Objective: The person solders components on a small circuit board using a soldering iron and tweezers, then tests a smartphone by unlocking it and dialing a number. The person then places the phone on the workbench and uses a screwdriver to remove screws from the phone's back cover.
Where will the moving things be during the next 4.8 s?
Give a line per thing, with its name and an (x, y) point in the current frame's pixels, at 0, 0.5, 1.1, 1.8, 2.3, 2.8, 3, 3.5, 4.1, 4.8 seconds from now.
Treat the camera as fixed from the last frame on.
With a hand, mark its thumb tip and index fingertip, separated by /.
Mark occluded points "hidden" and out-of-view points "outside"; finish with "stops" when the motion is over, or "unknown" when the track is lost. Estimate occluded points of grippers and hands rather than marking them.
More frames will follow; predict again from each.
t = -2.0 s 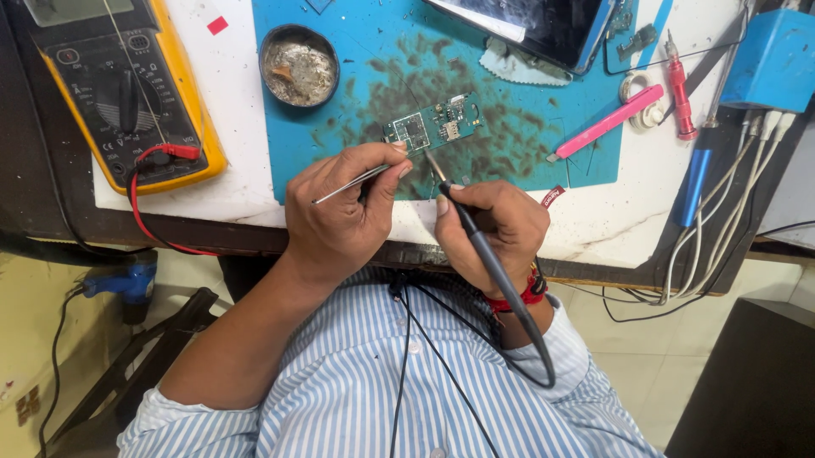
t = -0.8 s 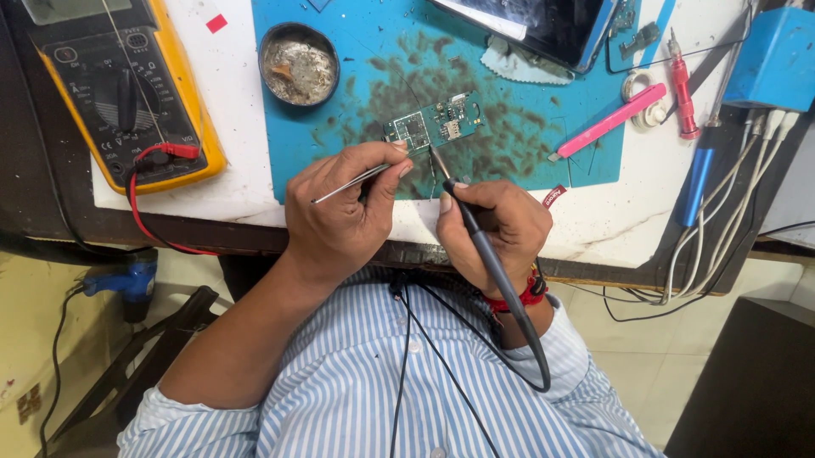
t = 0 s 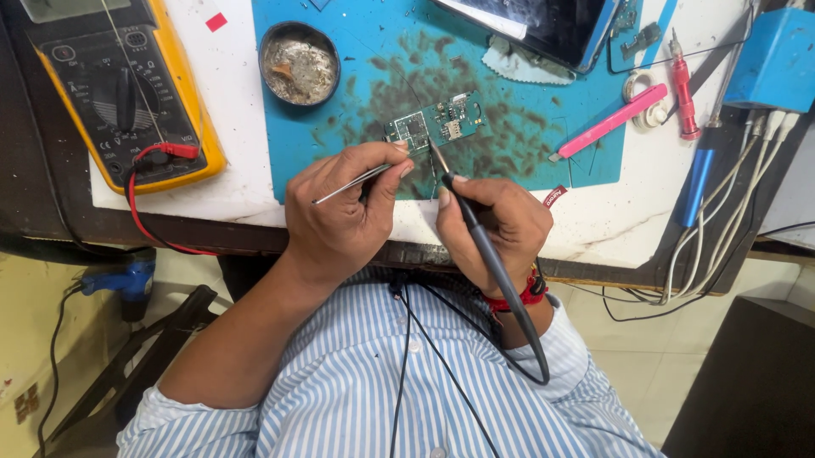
black soldering iron: (475, 229) (478, 235) (474, 237) (467, 240) (466, 236) (467, 237) (482, 246) (469, 236) stops
metal tweezers: (358, 181) (357, 181) (349, 174) (347, 175) (349, 175) (349, 174) (347, 176) (346, 172) stops
left hand: (409, 165)/(395, 156) (406, 163)/(394, 154) (401, 158)/(389, 151) (401, 158)/(387, 151) (401, 159)/(387, 153) (401, 159)/(387, 153) (400, 158)/(387, 151) (398, 157)/(384, 151) stops
right hand: (446, 193)/(462, 184) (451, 195)/(464, 190) (442, 201)/(457, 193) (434, 204)/(448, 194) (435, 203)/(451, 191) (437, 203)/(452, 192) (446, 205)/(461, 198) (436, 202)/(451, 190) (432, 199)/(448, 184) (432, 198)/(448, 182)

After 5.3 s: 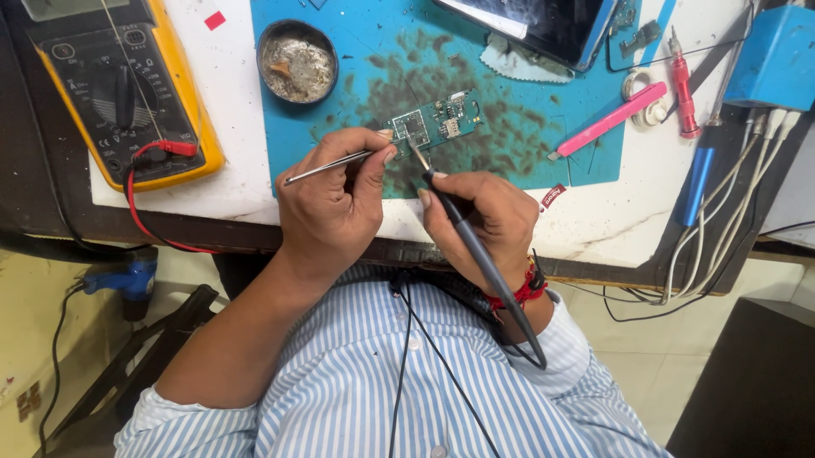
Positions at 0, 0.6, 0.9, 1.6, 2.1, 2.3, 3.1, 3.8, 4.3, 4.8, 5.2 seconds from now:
black soldering iron: (462, 228) (460, 227) (462, 225) (468, 228) (460, 225) (459, 226) (459, 224) (525, 236) (493, 226) (462, 220) (458, 219)
metal tweezers: (335, 164) (336, 165) (336, 165) (318, 141) (324, 141) (324, 142) (322, 140) (324, 141) (309, 127) (321, 137) (322, 138)
left hand: (389, 147)/(377, 140) (390, 149)/(377, 142) (390, 150)/(378, 142) (377, 137)/(368, 128) (377, 133)/(364, 125) (376, 134)/(364, 126) (377, 132)/(363, 124) (378, 136)/(366, 127) (370, 128)/(364, 121) stops
right hand: (427, 193)/(441, 178) (424, 195)/(440, 177) (425, 196)/(441, 177) (431, 192)/(445, 178) (423, 191)/(436, 176) (423, 192)/(436, 176) (423, 190)/(436, 175) (494, 191)/(508, 185) (452, 191)/(462, 174) (420, 181)/(436, 173) (419, 181)/(435, 172)

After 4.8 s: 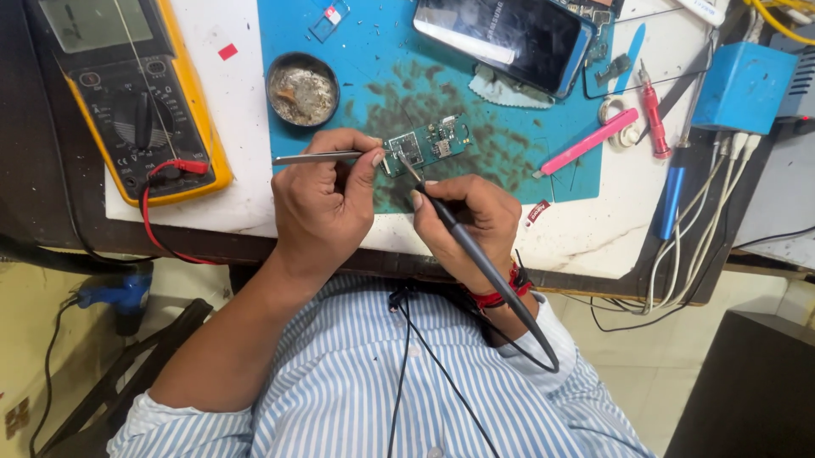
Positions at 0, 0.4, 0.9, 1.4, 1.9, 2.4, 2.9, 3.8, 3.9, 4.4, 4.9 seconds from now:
black soldering iron: (458, 233) (455, 232) (454, 234) (454, 232) (449, 233) (449, 234) (469, 231) (493, 245) (482, 239) (470, 235) (469, 238)
metal tweezers: (329, 156) (330, 158) (329, 159) (330, 159) (330, 160) (329, 158) (334, 156) (249, 122) (247, 119) (236, 126) (243, 126)
left hand: (378, 150)/(369, 145) (378, 150)/(369, 144) (380, 150)/(371, 145) (380, 151)/(371, 145) (380, 151)/(370, 145) (378, 151)/(369, 145) (381, 151)/(372, 142) (300, 98)/(288, 97) (301, 98)/(290, 100) (295, 98)/(283, 97) (294, 96)/(285, 97)
right hand: (419, 197)/(433, 190) (417, 197)/(433, 189) (417, 197)/(431, 188) (415, 196)/(431, 187) (415, 195)/(430, 185) (414, 197)/(429, 187) (427, 194)/(441, 185) (456, 206)/(469, 199) (443, 202)/(456, 194) (429, 196)/(444, 190) (428, 197)/(443, 191)

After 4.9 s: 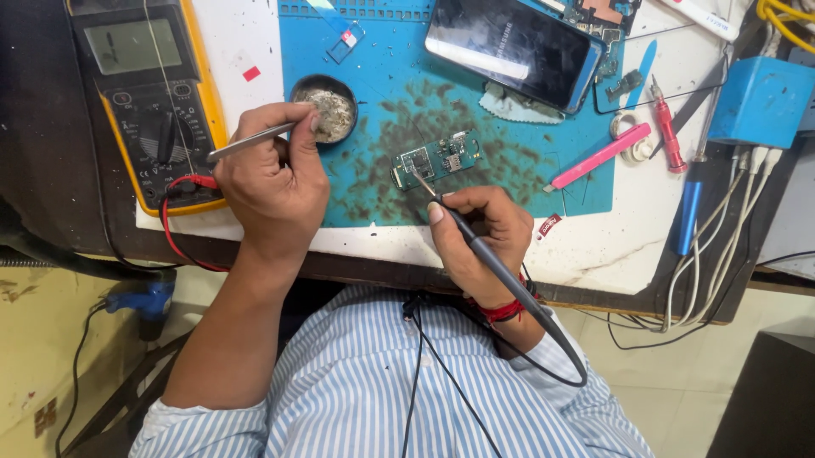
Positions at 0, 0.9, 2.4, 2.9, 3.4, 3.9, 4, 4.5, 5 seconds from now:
black soldering iron: (476, 244) (477, 238) (469, 237) (464, 238) (461, 239) stops
metal tweezers: (261, 136) (254, 129) (345, 163) stops
left hand: (309, 108)/(300, 110) (312, 104)/(301, 106) (394, 156)/(386, 152) stops

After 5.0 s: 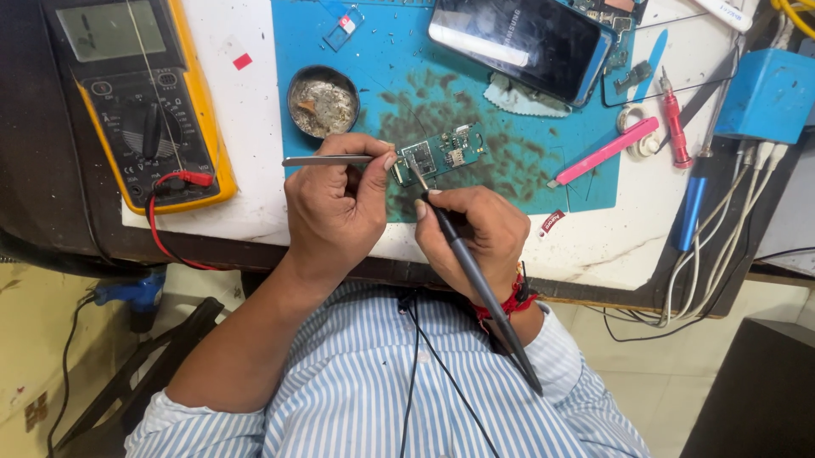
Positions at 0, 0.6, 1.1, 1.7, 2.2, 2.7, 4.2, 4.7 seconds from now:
black soldering iron: (456, 243) (457, 241) (459, 240) (459, 240) (458, 241) (454, 240) (471, 222) (444, 240)
metal tweezers: (339, 160) (337, 160) (340, 160) (339, 162) (339, 161) (340, 161) (323, 157) (318, 159)
small green circuit board: (439, 153) (438, 155) (439, 156) (438, 156) (437, 155) (439, 155) (434, 165) (416, 170)
left hand: (389, 154)/(381, 151) (390, 154)/(381, 151) (391, 155)/(382, 153) (390, 154)/(382, 154) (390, 155)/(382, 153) (391, 155)/(384, 152) (377, 149)/(369, 145) (376, 149)/(367, 143)
right hand: (423, 204)/(438, 196) (423, 201)/(439, 193) (424, 198)/(440, 191) (425, 199)/(441, 191) (424, 202)/(438, 194) (423, 201)/(436, 191) (438, 201)/(466, 154) (410, 223)/(432, 192)

